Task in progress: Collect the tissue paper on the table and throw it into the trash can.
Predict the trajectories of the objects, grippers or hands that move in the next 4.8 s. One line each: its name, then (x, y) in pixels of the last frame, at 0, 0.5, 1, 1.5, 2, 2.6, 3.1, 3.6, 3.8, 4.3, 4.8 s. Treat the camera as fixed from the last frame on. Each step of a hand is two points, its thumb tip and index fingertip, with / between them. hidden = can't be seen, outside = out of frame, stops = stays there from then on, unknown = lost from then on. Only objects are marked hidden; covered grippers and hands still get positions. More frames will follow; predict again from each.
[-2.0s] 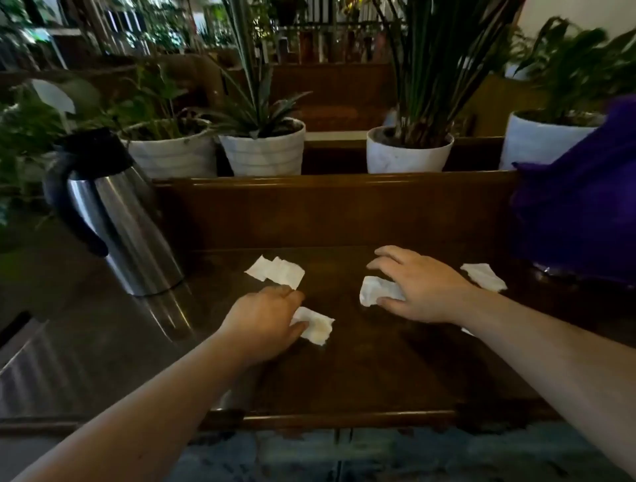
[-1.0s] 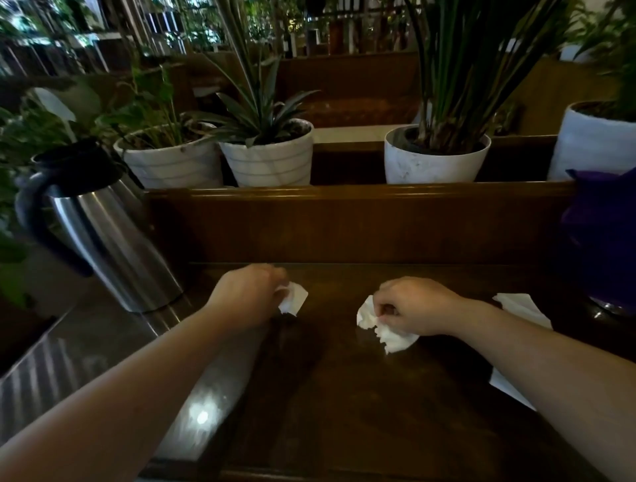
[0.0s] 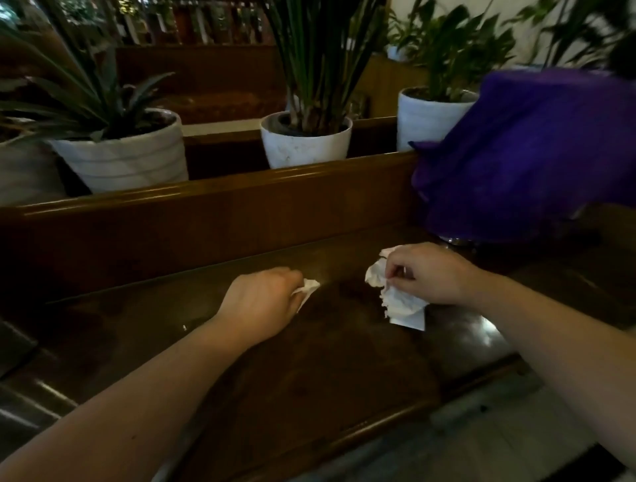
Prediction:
white tissue piece: (308, 289) (370, 276) hidden hidden hidden hidden hidden hidden hidden hidden hidden
crumpled white tissue: (390, 288) (400, 293) (451, 282) (469, 268) (516, 309) outside outside outside outside hidden hidden
white tissue piece: (392, 251) (392, 251) (406, 258) (402, 261) (460, 285) (632, 448) outside outside outside outside hidden
left hand: (308, 288)/(308, 279) (362, 278)/(360, 270) (410, 243)/(403, 237) (416, 262)/(407, 249) (475, 284)/(469, 280) outside/(623, 443) outside outside outside outside outside
right hand: (387, 282)/(385, 283) (407, 309)/(411, 299) (438, 272)/(444, 272) (459, 258)/(466, 258) (508, 295)/(516, 296) outside outside outside outside outside outside

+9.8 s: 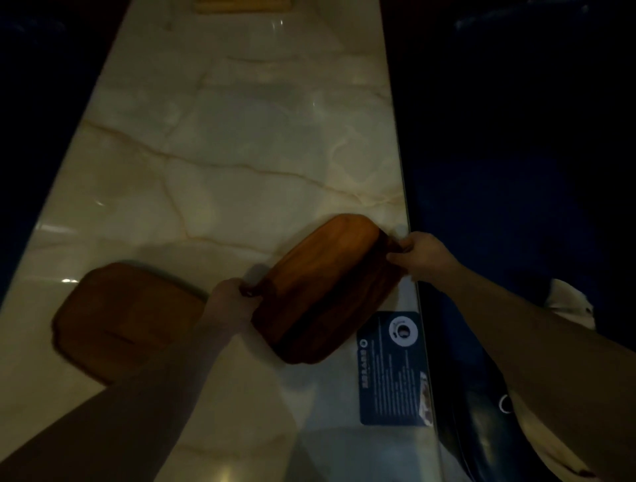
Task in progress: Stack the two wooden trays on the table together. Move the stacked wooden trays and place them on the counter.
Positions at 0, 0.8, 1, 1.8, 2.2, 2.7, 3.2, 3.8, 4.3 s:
wooden tray with dark stripe: (328, 288) (174, 305) (144, 314) (142, 328) (144, 328) (142, 328) (148, 331) (67, 323) outside
left hand: (258, 298)/(252, 298) (97, 259)/(99, 256) (89, 250)/(93, 244) (111, 261)/(116, 256) (109, 262)/(113, 259) (98, 264)/(102, 262) (70, 295)/(77, 299) outside outside
right hand: (387, 256)/(396, 259) (240, 334)/(254, 343) (194, 362)/(208, 374) (176, 387)/(179, 397) (184, 384)/(187, 399) (186, 378)/(188, 396) (204, 353)/(207, 361) (156, 298)/(168, 301) outside

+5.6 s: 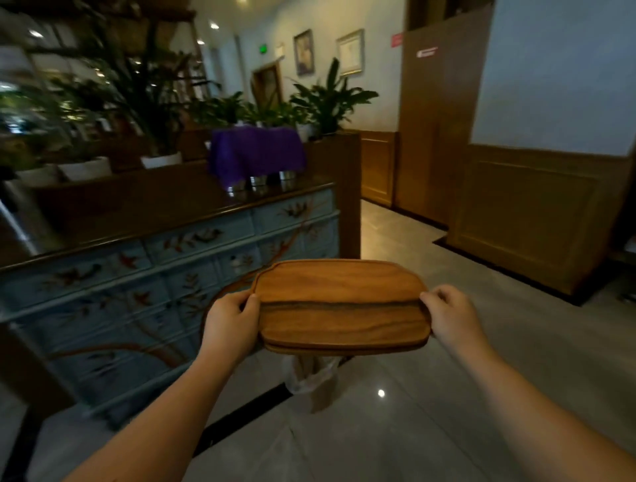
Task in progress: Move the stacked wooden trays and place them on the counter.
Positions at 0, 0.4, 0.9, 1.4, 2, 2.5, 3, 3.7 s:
wooden tray with dark stripe: (343, 304) (252, 258) (158, 243) (122, 220) (134, 205) stops
plain brown wooden tray: (343, 352) (260, 289) (165, 267) (127, 240) (138, 219) stops
left hand: (257, 290)/(272, 308) (185, 263)/(198, 267) (96, 247)/(106, 252) (75, 225)/(75, 228) (102, 210)/(99, 212) (105, 207)/(103, 209) (108, 209)/(106, 211) (110, 212)/(109, 213)
right hand: (420, 289)/(417, 304) (307, 237)/(310, 248) (205, 223)/(210, 233) (160, 208)/(165, 212) (161, 196)/(166, 196) (160, 197)/(165, 197) stops

